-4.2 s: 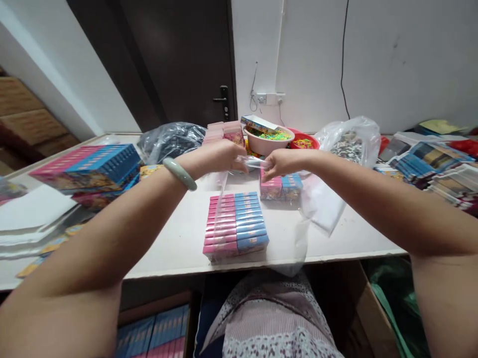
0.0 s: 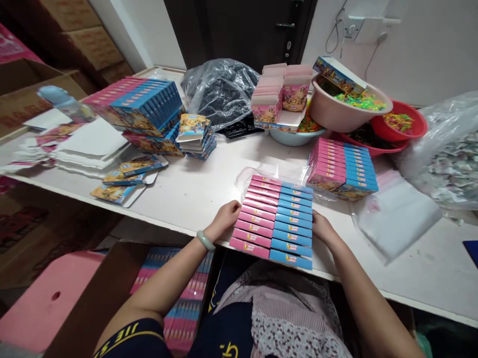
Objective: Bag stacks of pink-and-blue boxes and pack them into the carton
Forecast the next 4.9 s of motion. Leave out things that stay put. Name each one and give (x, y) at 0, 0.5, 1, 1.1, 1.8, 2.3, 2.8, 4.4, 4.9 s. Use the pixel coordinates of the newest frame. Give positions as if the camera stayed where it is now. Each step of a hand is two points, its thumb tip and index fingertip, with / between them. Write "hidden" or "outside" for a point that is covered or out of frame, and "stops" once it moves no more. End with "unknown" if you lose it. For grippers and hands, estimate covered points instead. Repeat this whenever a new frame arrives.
clear plastic bag: (275, 179) (282, 174) (277, 195) (278, 209) (272, 253) (275, 252) (279, 271) (245, 310) (257, 296)
left hand: (244, 210)/(239, 206) (256, 184)/(250, 169) (230, 209)/(236, 212) (223, 230)/(228, 234) (230, 249)/(218, 232) (232, 257)/(231, 257) (220, 276)/(219, 273) (188, 293)/(197, 285) (200, 311)/(198, 326)
right hand: (301, 222)/(301, 212) (317, 184)/(315, 182) (324, 230)/(322, 228) (323, 253)/(320, 251) (303, 275)/(325, 259) (311, 278)/(308, 276) (333, 293)/(337, 281) outside/(242, 348) (197, 297)/(203, 293)

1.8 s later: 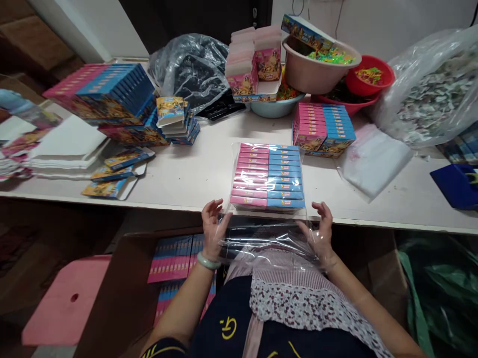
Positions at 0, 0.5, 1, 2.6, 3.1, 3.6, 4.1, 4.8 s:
clear plastic bag: (268, 209) (270, 205) (276, 218) (246, 232) (256, 224) (274, 223) (280, 218) (278, 223)
left hand: (230, 212)/(217, 201) (233, 215)/(232, 217) (225, 232)/(223, 229) (197, 238)/(204, 235) (211, 247)/(211, 262) (197, 247)/(208, 236) (210, 252)/(219, 244) (232, 281)/(234, 271)
right hand: (299, 221)/(315, 204) (304, 219)/(303, 220) (323, 226)/(327, 217) (260, 258)/(248, 251) (206, 239)/(211, 240) unknown

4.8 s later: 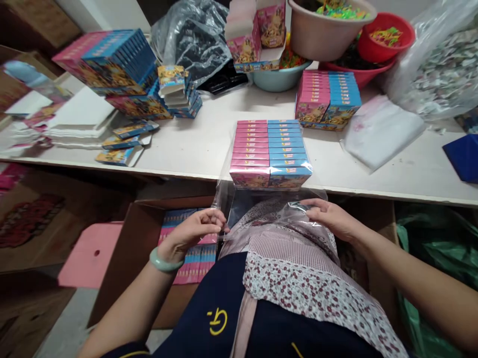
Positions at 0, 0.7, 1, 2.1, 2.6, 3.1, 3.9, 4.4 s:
stack of pink-and-blue boxes: (269, 154) (269, 154) (268, 142) (269, 110) (272, 159) (156, 224) (165, 238) (170, 245)
clear plastic bag: (269, 182) (270, 167) (268, 153) (268, 102) (269, 160) (157, 223) (165, 237) (170, 245)
left hand: (222, 227)/(225, 221) (227, 199)/(224, 201) (219, 181)/(215, 184) (239, 99)/(238, 105) (237, 151)/(241, 164) (130, 253)/(141, 247) unknown
right hand: (303, 210)/(298, 206) (300, 200)/(307, 206) (314, 175)/(323, 182) (300, 90)/(291, 99) (303, 159)/(292, 162) (198, 217)/(186, 210) (220, 181)/(210, 183) (257, 161)/(252, 163)

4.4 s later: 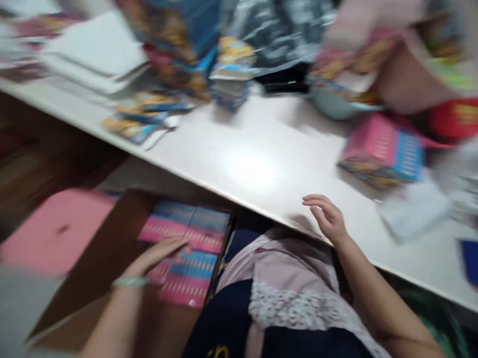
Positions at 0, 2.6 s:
left hand: (195, 234)/(194, 240) (455, 191)/(431, 186)

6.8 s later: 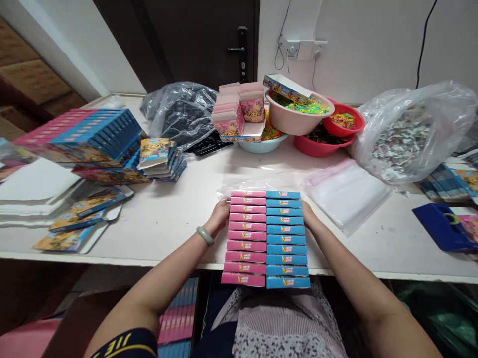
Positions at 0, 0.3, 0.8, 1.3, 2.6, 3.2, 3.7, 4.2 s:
stack of pink-and-blue boxes: (266, 239) (269, 228) stops
clear plastic bag: (261, 186) (268, 186) (270, 180) (270, 201) (263, 265) (274, 274) (281, 319) (267, 322)
left hand: (243, 204)/(241, 205) (234, 212)/(229, 209) (239, 184)/(238, 182) (224, 213)/(230, 214) (226, 264)/(229, 267) (227, 277)/(225, 279) (204, 351)/(199, 336) (184, 316)/(198, 314)
right hand: (285, 205)/(288, 206) (301, 215)/(304, 213) (294, 193)/(294, 191) (320, 217)/(318, 218) (307, 276)/(303, 277) (309, 282)/(311, 278) (350, 354)/(356, 331) unknown

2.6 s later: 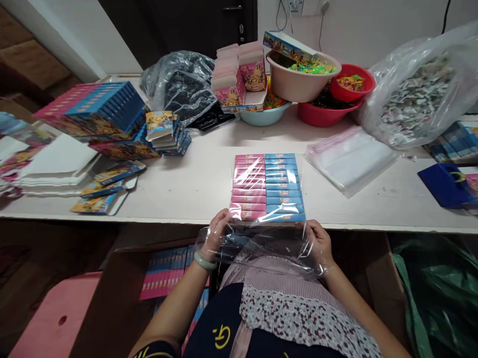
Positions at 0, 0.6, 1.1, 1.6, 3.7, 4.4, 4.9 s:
clear plastic bag: (265, 217) (275, 226) (279, 248) (266, 244) (277, 226) (276, 243) (275, 216)
left hand: (232, 214)/(234, 218) (234, 229)/(232, 230) (217, 269)/(212, 261) (198, 243)/(210, 245) (200, 261)/(208, 253) (205, 298)/(221, 289) (232, 253)/(229, 253)
right hand: (305, 224)/(301, 227) (307, 232)/(309, 229) (338, 272)/(344, 256) unknown

